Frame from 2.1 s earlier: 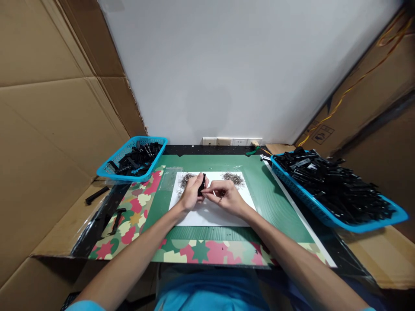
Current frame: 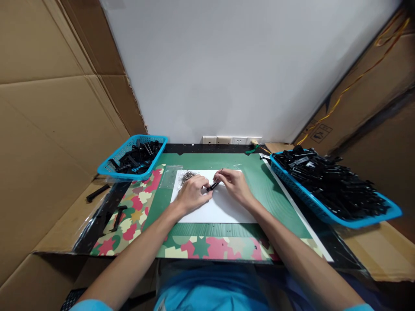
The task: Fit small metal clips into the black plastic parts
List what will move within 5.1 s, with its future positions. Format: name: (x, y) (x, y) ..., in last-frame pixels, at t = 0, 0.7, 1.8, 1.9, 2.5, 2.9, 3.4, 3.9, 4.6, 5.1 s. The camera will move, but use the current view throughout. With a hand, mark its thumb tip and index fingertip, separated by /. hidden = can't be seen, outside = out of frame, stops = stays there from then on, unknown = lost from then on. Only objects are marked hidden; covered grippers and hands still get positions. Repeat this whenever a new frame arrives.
black plastic part: (213, 186) (211, 188) (210, 187) (212, 183) (196, 162) (195, 163) (194, 164) (200, 165) (214, 174) (211, 172)
left hand: (210, 191)/(208, 191) (210, 191)/(209, 193) (209, 191)/(208, 191) (209, 186)/(210, 184) (194, 166)/(191, 163) unknown
right hand: (217, 174)/(214, 180) (213, 177)/(213, 183) (213, 178)/(214, 186) (220, 173)/(217, 177) (223, 171)/(218, 174) (225, 173)/(223, 174) (222, 182)/(222, 184) (221, 175)/(222, 174) (216, 180)/(216, 180) (216, 180)/(215, 180)

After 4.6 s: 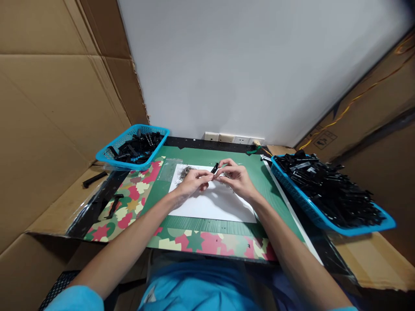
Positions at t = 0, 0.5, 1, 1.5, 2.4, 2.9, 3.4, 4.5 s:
black plastic part: (214, 170) (211, 168) (209, 168) (214, 183) (219, 189) (217, 189) (216, 188) (214, 185)
left hand: (214, 176)/(214, 180) (216, 177)/(214, 179) (215, 175)/(213, 178) (217, 186)/(219, 181) (217, 195)/(214, 192) (216, 194)/(211, 192) (216, 193)/(210, 190) (214, 191)/(207, 189)
right hand: (216, 177)/(215, 176) (216, 176)/(215, 177) (214, 175)/(215, 178) (224, 177)/(225, 180) (225, 184)/(225, 187) (223, 185)/(223, 188) (228, 183)/(225, 185) (218, 170)/(219, 175)

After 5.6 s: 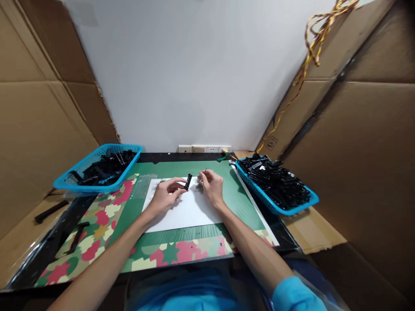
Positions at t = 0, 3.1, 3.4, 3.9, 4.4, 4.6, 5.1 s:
black plastic part: hidden hidden hidden (102, 157) (175, 183) (176, 188) (181, 194)
left hand: (186, 190)/(186, 184) (114, 178)/(108, 178) (108, 176)/(105, 176) (104, 145)/(105, 153) (171, 168)/(174, 175) (176, 178)/(175, 180) (183, 185)/(184, 185)
right hand: (200, 172)/(199, 176) (197, 190)/(195, 191) (197, 190)/(196, 191) (192, 188)/(191, 187) (190, 187)/(191, 188) (193, 184)/(195, 185) (190, 183)/(192, 183)

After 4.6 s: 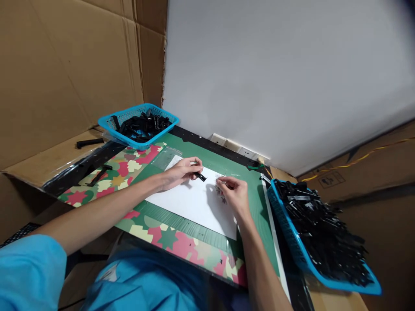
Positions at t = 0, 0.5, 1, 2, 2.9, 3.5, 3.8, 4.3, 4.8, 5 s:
black plastic part: (199, 175) (202, 184) (204, 188) (200, 187) (208, 179) (208, 178) (205, 186) (207, 188) (208, 189) (207, 185)
left hand: (204, 166)/(201, 166) (209, 176)/(208, 176) (212, 180)/(211, 183) (212, 177)/(210, 180) (211, 181)/(212, 180) (210, 178)/(210, 176) (209, 171)/(211, 180) (211, 173)/(210, 186) (212, 173)/(213, 184) (210, 169)/(211, 179)

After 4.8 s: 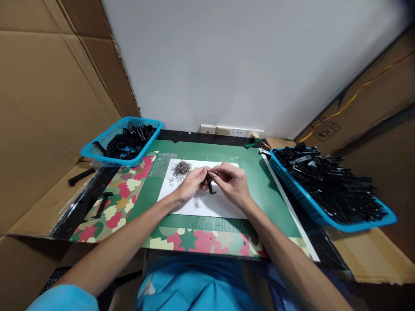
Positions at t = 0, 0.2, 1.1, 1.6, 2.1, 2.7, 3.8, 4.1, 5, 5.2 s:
black plastic part: (210, 183) (208, 179) (214, 176) (213, 177) (215, 177) (215, 179) (216, 179) (211, 167) (180, 147) (181, 149)
thin metal pick tool: hidden hidden hidden hidden hidden (226, 163) (226, 165) (234, 160) hidden hidden
left hand: (209, 167)/(214, 176) (206, 164)/(211, 172) (215, 183)/(216, 181) (215, 184)/(217, 183) (214, 184)/(216, 182) (215, 187)/(217, 189) (213, 185)/(215, 183) (209, 174)/(213, 171) (183, 151)/(182, 154) (184, 151)/(183, 154)
right hand: (212, 172)/(210, 173) (213, 170)/(213, 171) (219, 172)/(219, 173) (218, 173)/(218, 174) (222, 169)/(221, 173) (221, 165)/(221, 169) (221, 167)/(221, 171) (228, 160)/(226, 166) (202, 167)/(200, 168) (202, 165)/(200, 166)

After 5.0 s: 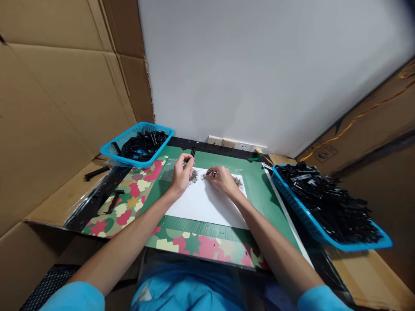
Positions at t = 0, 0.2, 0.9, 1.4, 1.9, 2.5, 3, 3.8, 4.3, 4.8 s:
black plastic part: (192, 155) (193, 157) (198, 157) (204, 169) (204, 165) (209, 164) (214, 167) (212, 167) (213, 170) (213, 174)
left hand: (195, 158)/(193, 161) (196, 159)/(194, 161) (200, 163)/(199, 164) (208, 172)/(208, 174) (207, 168)/(206, 170) (208, 170)/(208, 167) (209, 170)/(210, 162) (210, 170)/(208, 164) (207, 168)/(205, 164) (212, 177)/(213, 174)

